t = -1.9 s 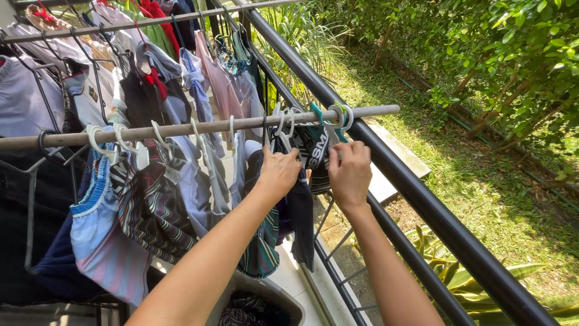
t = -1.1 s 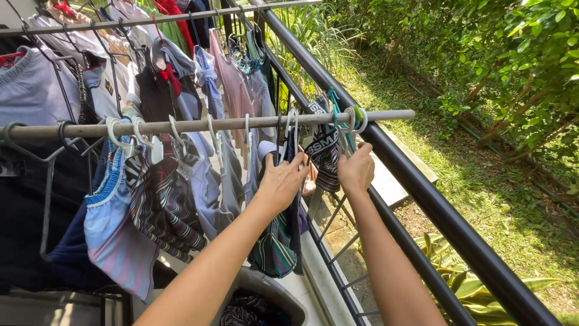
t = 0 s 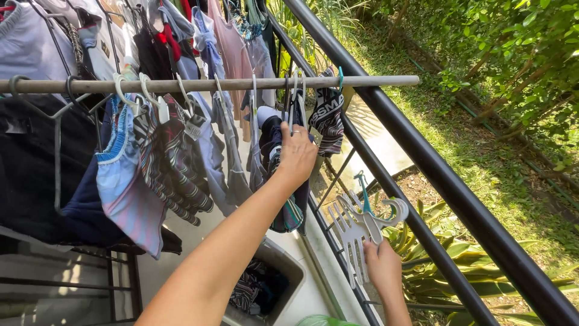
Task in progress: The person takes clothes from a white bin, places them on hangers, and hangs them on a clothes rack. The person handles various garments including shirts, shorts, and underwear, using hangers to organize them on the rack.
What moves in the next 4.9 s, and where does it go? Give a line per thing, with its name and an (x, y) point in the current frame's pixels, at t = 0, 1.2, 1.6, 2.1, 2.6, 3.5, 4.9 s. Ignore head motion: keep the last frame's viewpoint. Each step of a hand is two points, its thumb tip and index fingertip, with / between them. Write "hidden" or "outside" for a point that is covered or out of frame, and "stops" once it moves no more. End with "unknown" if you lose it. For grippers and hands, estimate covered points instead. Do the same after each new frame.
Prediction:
beige plastic hanger: (371, 228) (363, 256) (315, 283) (266, 293) (256, 280) (240, 298) (224, 287)
white slotted plastic hanger: (355, 237) (348, 264) (303, 297) (255, 295) (249, 285) (258, 291) hidden
teal plastic hanger: (365, 199) (354, 226) (298, 265) (252, 270) (253, 266) (262, 309) hidden
dark striped boxer shorts: (244, 290) (244, 290) (244, 290) (244, 290) (244, 290) (244, 290) (187, 292)
navy shorts on white hanger: (297, 149) (330, 173) (328, 150) stops
green striped shorts on hanger: (286, 204) (292, 185) stops
left hand: (307, 156)/(304, 154) (335, 160)/(356, 130) (238, 234)/(240, 211) (191, 299)/(196, 291) (206, 310)/(216, 306) (212, 300)/(202, 309) (204, 308)/(217, 291)
right hand: (368, 242)/(369, 257) (363, 271)/(375, 266) (319, 299)/(324, 283) (267, 297)/(273, 291) (258, 288)/(264, 282) (248, 296)/(241, 296) (221, 293)/(215, 294)

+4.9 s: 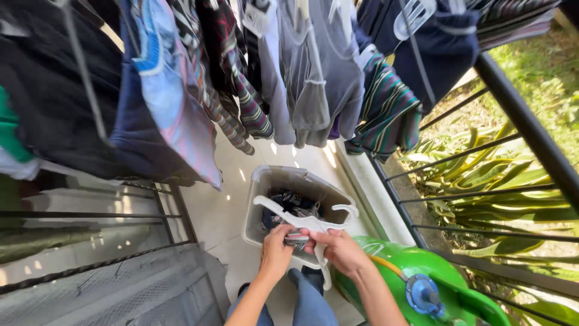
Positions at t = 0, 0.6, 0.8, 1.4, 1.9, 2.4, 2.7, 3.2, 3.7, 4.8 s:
beige plastic hanger: (312, 226) (357, 209) (387, 183) (420, 189) (450, 166) (525, 238) (428, 204) (495, 204) (544, 203) outside
dark striped boxer shorts: (297, 239) (308, 199) (307, 198) (333, 207) (338, 204) (335, 214) (341, 197) (399, 214) (391, 230) (483, 227)
left hand: (286, 245)/(296, 228) (332, 218)/(313, 185) (304, 226)/(303, 190) (379, 186)/(386, 183) (367, 199)/(365, 196) (417, 190)/(410, 194) (412, 239)/(391, 191) (457, 253)/(429, 170) (434, 223)/(427, 213) (536, 186)/(525, 174)
right hand: (311, 233)/(302, 233) (316, 233)/(333, 212) (345, 203)/(351, 196) (368, 213)/(375, 202) (412, 186)/(413, 184) (519, 241)/(508, 233) (412, 227)/(397, 213) (478, 219)/(464, 205) (523, 230)/(520, 220) outside/(578, 234)

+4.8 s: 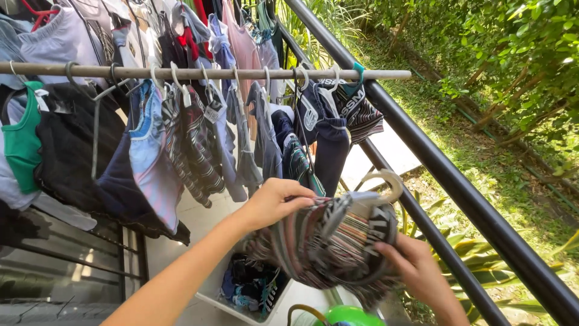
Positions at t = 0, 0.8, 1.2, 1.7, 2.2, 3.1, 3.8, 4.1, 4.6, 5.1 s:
beige plastic hanger: (366, 201) (349, 151) (329, 91) (320, 84) (320, 85) hidden hidden hidden hidden hidden
dark striped boxer shorts: (324, 243) (340, 198) (318, 145) (311, 144) (315, 152) stops
green striped shorts on hanger: (299, 165) (297, 179) (260, 184) (266, 182) (292, 191) (327, 195) stops
grey top on white hanger: (266, 136) (266, 136) (257, 126) (246, 124) (256, 156) stops
left hand: (311, 201)/(316, 198) (305, 110)/(309, 113) (299, 106)/(294, 113) (292, 108)/(311, 94) (295, 97)/(304, 94) (241, 190)/(243, 190) (191, 284)/(197, 281) (204, 277)/(209, 264) (207, 277)/(210, 269) (208, 277)/(210, 271)
right hand: (379, 247)/(368, 243) (363, 187)/(360, 190) (335, 130)/(334, 128) (319, 121)/(322, 112) (317, 124)/(323, 116) (305, 239)/(306, 236) (261, 286)/(262, 285) (248, 295)/(248, 296) (252, 283)/(253, 287) (246, 272)/(247, 270)

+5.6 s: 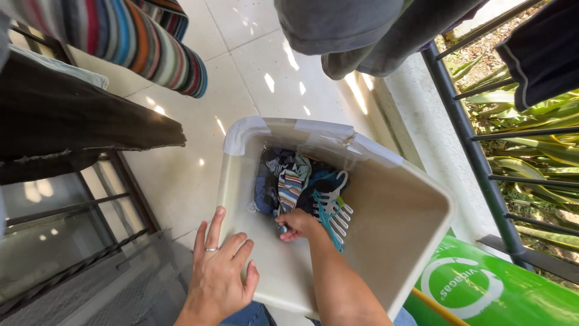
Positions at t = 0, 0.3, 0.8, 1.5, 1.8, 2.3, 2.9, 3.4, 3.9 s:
white slotted plastic hanger: (333, 208) (339, 206) (317, 209) (396, 302) (425, 295) (446, 281) outside outside outside
teal plastic hanger: (326, 216) (329, 224) (340, 250) outside outside outside outside hidden hidden
multicolour striped boxer shorts: (289, 188) (298, 184) (302, 188) outside outside outside outside hidden hidden
left hand: (251, 264)/(251, 247) (252, 262)/(249, 247) (251, 264)/(247, 259) (286, 297)/(294, 260) (268, 305)/(272, 283) outside outside unknown
right hand: (275, 219)/(280, 224) (318, 200)/(320, 197) (314, 220)/(318, 223) outside outside outside unknown

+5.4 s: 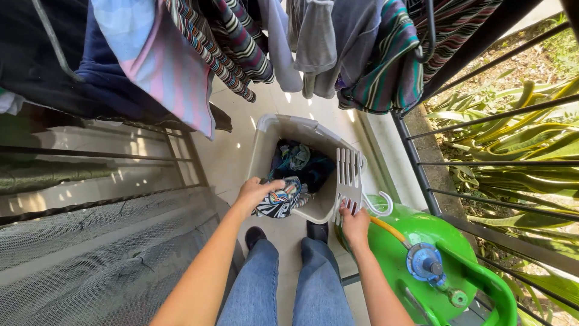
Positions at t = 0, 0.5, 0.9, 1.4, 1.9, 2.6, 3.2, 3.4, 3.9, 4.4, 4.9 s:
white slotted plastic hanger: (349, 186) (321, 191) (321, 186) (352, 189) (352, 220) (291, 251) (321, 218) (314, 269) (318, 203) (411, 246) (397, 187)
multicolour striped boxer shorts: (280, 197) (268, 201) (275, 206) (286, 196) (268, 191) (201, 197) (266, 263) (258, 255) (282, 229) (344, 246) (360, 270)
left hand: (288, 186)/(269, 189) (279, 210)/(273, 207) (273, 235)/(264, 201) (229, 214)/(252, 196) (261, 184)/(272, 172) (218, 247)/(233, 223) (220, 249)/(202, 241) (145, 200)/(114, 177) (168, 199)/(187, 176) (297, 260)/(269, 218) (298, 233)/(299, 215)
right hand: (342, 207)/(343, 205) (301, 197)/(312, 205) (297, 189)/(305, 194) (334, 203)/(338, 200) (347, 224)/(340, 233) (312, 270)/(295, 258) (353, 251)/(378, 275) (342, 270)/(334, 264) (359, 217)/(373, 216) (406, 284)/(436, 283) (450, 201)/(476, 175)

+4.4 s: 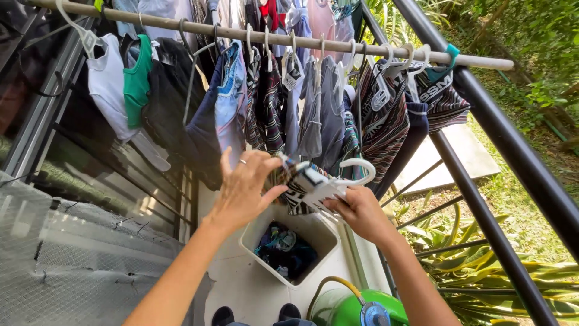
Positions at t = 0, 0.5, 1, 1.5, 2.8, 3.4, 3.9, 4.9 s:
white slotted plastic hanger: (326, 188) (329, 184) (333, 182) (373, 182) (400, 117) (398, 60) (387, 66) (376, 63)
multicolour striped boxer shorts: (303, 186) (311, 226) (316, 195) (358, 209) (388, 148) (383, 106) (376, 108) (375, 106)
green striped shorts on hanger: (348, 145) (348, 145) (348, 145) (348, 145) (336, 149) (330, 141) (329, 139) (337, 146)
grey top on white hanger: (331, 116) (331, 116) (331, 116) (331, 116) (336, 100) (323, 92) (321, 91) (313, 126)
left hand: (285, 189)/(281, 163) (287, 188)/(288, 186) (295, 179)/(299, 180) (336, 182)/(343, 181) (372, 85)/(369, 81) (373, 90)/(373, 76) (375, 83)/(370, 83) (326, 95)/(319, 101)
right hand: (323, 203)/(336, 210) (356, 205)/(364, 190) (357, 205)/(361, 176) (423, 230)/(408, 182) (408, 146)/(406, 142) (394, 88)/(395, 86) (380, 104)/(393, 95) (341, 115)/(338, 92)

